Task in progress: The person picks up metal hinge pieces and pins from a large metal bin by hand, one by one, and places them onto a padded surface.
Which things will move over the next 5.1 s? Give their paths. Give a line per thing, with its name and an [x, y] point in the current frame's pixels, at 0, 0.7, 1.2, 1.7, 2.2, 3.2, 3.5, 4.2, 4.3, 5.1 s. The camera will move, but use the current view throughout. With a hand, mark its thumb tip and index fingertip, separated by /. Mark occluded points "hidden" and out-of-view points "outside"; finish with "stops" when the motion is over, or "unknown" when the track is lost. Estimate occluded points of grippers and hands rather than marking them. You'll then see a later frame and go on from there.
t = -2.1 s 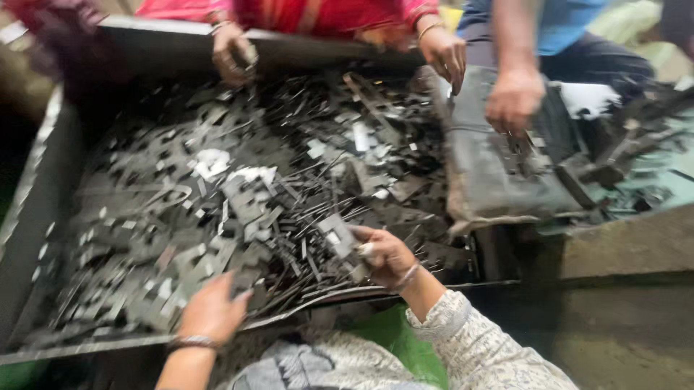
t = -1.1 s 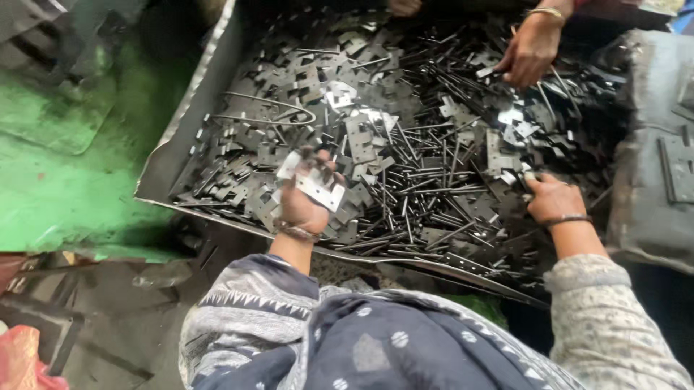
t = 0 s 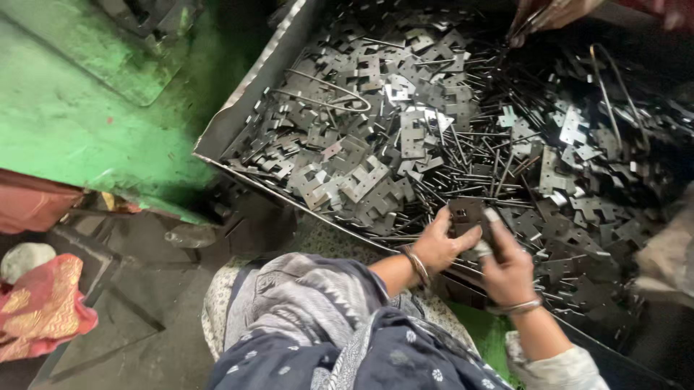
steel hinge leaf: [464, 219] outside hidden hidden hidden hidden hidden hidden hidden hidden
steel hinge leaf: [471, 220] outside hidden hidden hidden hidden hidden hidden hidden hidden
steel hinge leaf: hidden [417, 196] [372, 164] [453, 199] [415, 187] [618, 216] outside hidden hidden hidden
steel hinge leaf: hidden hidden [537, 168] [541, 189] [530, 232] [618, 216] outside hidden hidden hidden
steel hinge leaf: hidden hidden hidden hidden hidden hidden hidden [413, 163] [434, 194] [385, 176]
steel hinge leaf: hidden hidden hidden hidden hidden hidden hidden [540, 245] [540, 246] [557, 211]
left hand: [467, 215]/[462, 205] [400, 190]/[407, 187] [383, 178]/[384, 127] [443, 196]/[443, 198] [416, 151]/[427, 157] [404, 206]/[417, 194] [404, 200]/[406, 198] [407, 174]/[414, 167] [421, 195]/[428, 191] [393, 163]/[398, 164]
right hand: [476, 245]/[484, 218] outside [532, 194]/[546, 169] [549, 203]/[552, 196] [538, 245]/[531, 237] [612, 253]/[630, 226] outside [552, 256]/[546, 236] [553, 257]/[542, 238] [561, 215]/[565, 200]

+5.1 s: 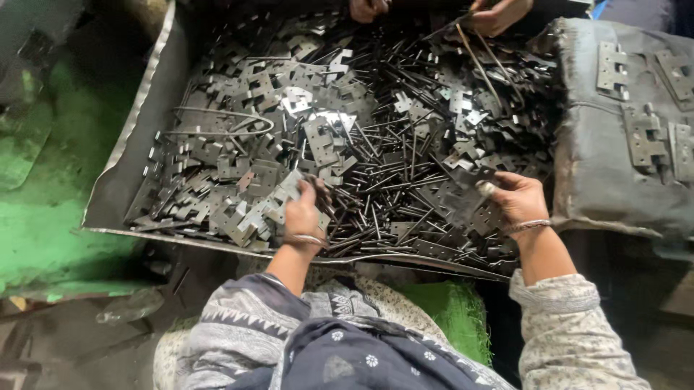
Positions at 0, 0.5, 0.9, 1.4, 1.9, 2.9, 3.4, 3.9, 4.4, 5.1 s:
steel hinge leaf: [309, 195] [328, 229] [365, 226] [529, 174] [623, 153] hidden hidden hidden hidden hidden
steel hinge leaf: [473, 186] [458, 193] [371, 229] [528, 174] hidden hidden hidden hidden hidden hidden
steel hinge leaf: hidden hidden hidden hidden [321, 198] [332, 209] [426, 206] [640, 149] hidden hidden
steel hinge leaf: hidden hidden hidden hidden hidden [475, 195] [426, 206] [640, 149] hidden hidden
steel hinge leaf: hidden hidden hidden hidden hidden hidden hidden hidden [337, 197] [364, 212]
steel hinge leaf: hidden hidden hidden hidden hidden hidden hidden hidden [459, 178] [471, 197]
left hand: [314, 180]/[319, 180] [341, 216]/[353, 203] [351, 212]/[385, 211] [339, 217]/[315, 190] [321, 213]/[321, 193] [335, 182]/[340, 183] [402, 223]/[384, 203] [334, 206]/[319, 198] [335, 188]/[342, 187] [356, 214]/[363, 210]
right hand: [476, 189]/[477, 175] [472, 202]/[457, 187] [403, 283]/[369, 259] [545, 193]/[529, 166] [514, 180]/[521, 163] [479, 198]/[481, 178] [439, 227]/[435, 199] [611, 174]/[636, 137] [448, 201]/[447, 186] [502, 192]/[506, 183]

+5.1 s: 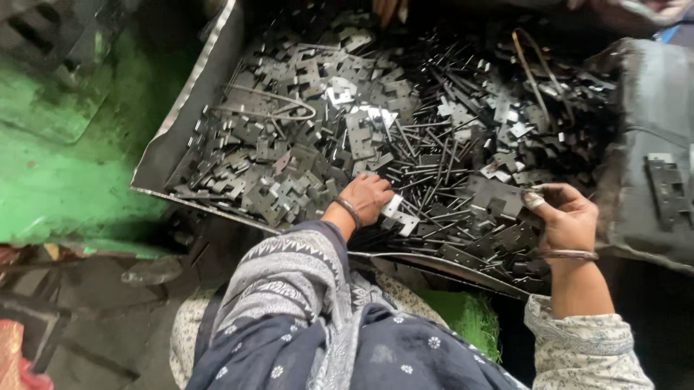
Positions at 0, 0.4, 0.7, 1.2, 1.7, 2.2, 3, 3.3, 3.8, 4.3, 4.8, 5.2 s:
steel hinge leaf: [388, 203] [368, 159] [405, 209] [611, 173] [677, 172] hidden hidden hidden hidden hidden hidden hidden
steel hinge leaf: [499, 199] [470, 213] [428, 202] [606, 174] hidden hidden hidden hidden hidden hidden hidden hidden
steel hinge leaf: hidden hidden hidden hidden [345, 163] [418, 219] [357, 212] [397, 216] [488, 199] outside hidden hidden
steel hinge leaf: hidden hidden hidden hidden hidden [496, 231] [477, 203] [412, 219] [488, 199] outside hidden hidden
steel hinge leaf: hidden hidden hidden hidden hidden hidden hidden hidden hidden hidden [336, 161] [418, 210]
left hand: [379, 204]/[386, 201] [381, 162]/[384, 156] [389, 179]/[416, 182] [392, 228]/[401, 212] [329, 147]/[344, 151] [408, 215]/[413, 209] [370, 201]/[382, 192] [380, 196]/[406, 198] [338, 203]/[343, 198] [348, 190]/[358, 187] [335, 133]/[349, 124] [412, 207]/[410, 208]
right hand: [532, 198]/[537, 190] [482, 226]/[476, 208] [446, 228]/[444, 203] [605, 195]/[617, 169] [594, 182]/[586, 161] [503, 239]/[494, 225] [505, 214]/[506, 198] [427, 235]/[428, 215] [508, 219]/[500, 196] [670, 182]/[689, 156] [481, 237]/[466, 217] [516, 211]/[520, 203]

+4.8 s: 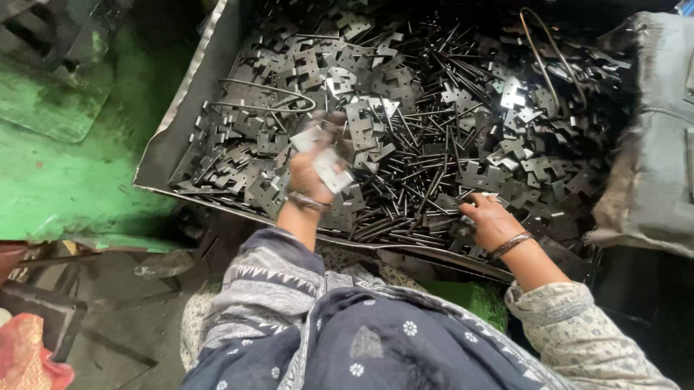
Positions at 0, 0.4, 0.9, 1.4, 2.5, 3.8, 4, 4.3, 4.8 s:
steel hinge leaf: [322, 158] [413, 203] [437, 205] [401, 212] [691, 154] hidden hidden hidden hidden
steel hinge leaf: [477, 200] [482, 209] [486, 188] [475, 198] hidden hidden hidden hidden hidden
steel hinge leaf: hidden hidden hidden hidden [358, 183] [416, 199] [417, 205] [407, 203] [401, 206]
steel hinge leaf: hidden hidden hidden hidden hidden [441, 197] [420, 210] [408, 206] [403, 209]
left hand: [317, 130]/[331, 120] [405, 200]/[404, 201] [429, 203]/[431, 201] [404, 194]/[418, 189] [378, 196]/[369, 183] [417, 188]/[430, 180] [424, 181]/[425, 191] [406, 167]/[425, 180] [377, 171]/[412, 186]
right hand: [477, 228]/[461, 208] [511, 200]/[515, 193] [520, 205]/[524, 194] [482, 229]/[484, 198] [545, 172]/[538, 148] [454, 212]/[453, 180] [428, 236]/[420, 201] [415, 236]/[406, 205] [420, 246]/[405, 215]

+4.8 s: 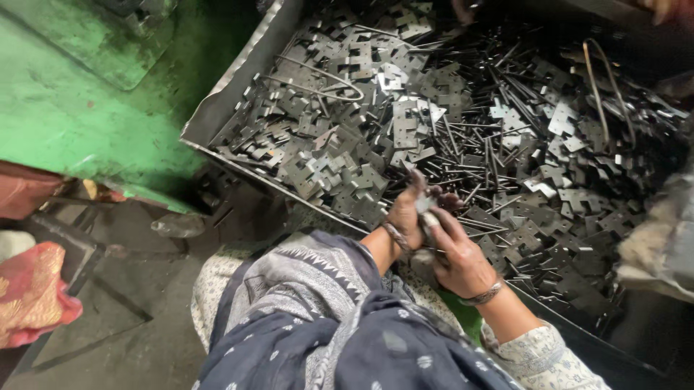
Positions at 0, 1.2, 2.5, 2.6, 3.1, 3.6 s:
steel hinge leaf: [428, 211] outside hidden hidden hidden hidden
steel hinge leaf: hidden [367, 151] [412, 211] [434, 226] [502, 223] outside
steel hinge leaf: hidden hidden [484, 211] [445, 224] [502, 223] outside
left hand: [410, 172]/[442, 193] [355, 129]/[366, 136] [422, 205]/[432, 192] [433, 205]/[457, 209] [394, 189]/[373, 179] [366, 188]/[347, 176]
right hand: [442, 253]/[433, 221] [607, 213]/[615, 184] [488, 231]/[475, 215] [464, 244]/[443, 221] [519, 228]/[509, 202] outside

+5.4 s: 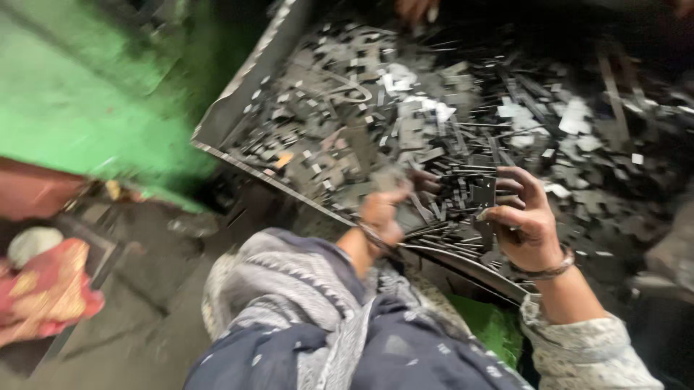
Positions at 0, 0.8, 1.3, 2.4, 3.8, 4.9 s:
steel hinge leaf: [396, 195] [524, 213] outside hidden hidden hidden
steel hinge leaf: [484, 190] [524, 213] outside hidden hidden hidden
steel hinge leaf: hidden hidden [359, 207] [423, 187] outside hidden
left hand: [408, 178]/[422, 173] [334, 202]/[329, 191] [352, 202]/[342, 194] [414, 185]/[409, 188] [346, 172]/[355, 150] [400, 192]/[401, 194]
right hand: [494, 216]/[488, 205] [544, 233]/[542, 202] outside [557, 176]/[556, 171] outside [551, 212]/[572, 191]

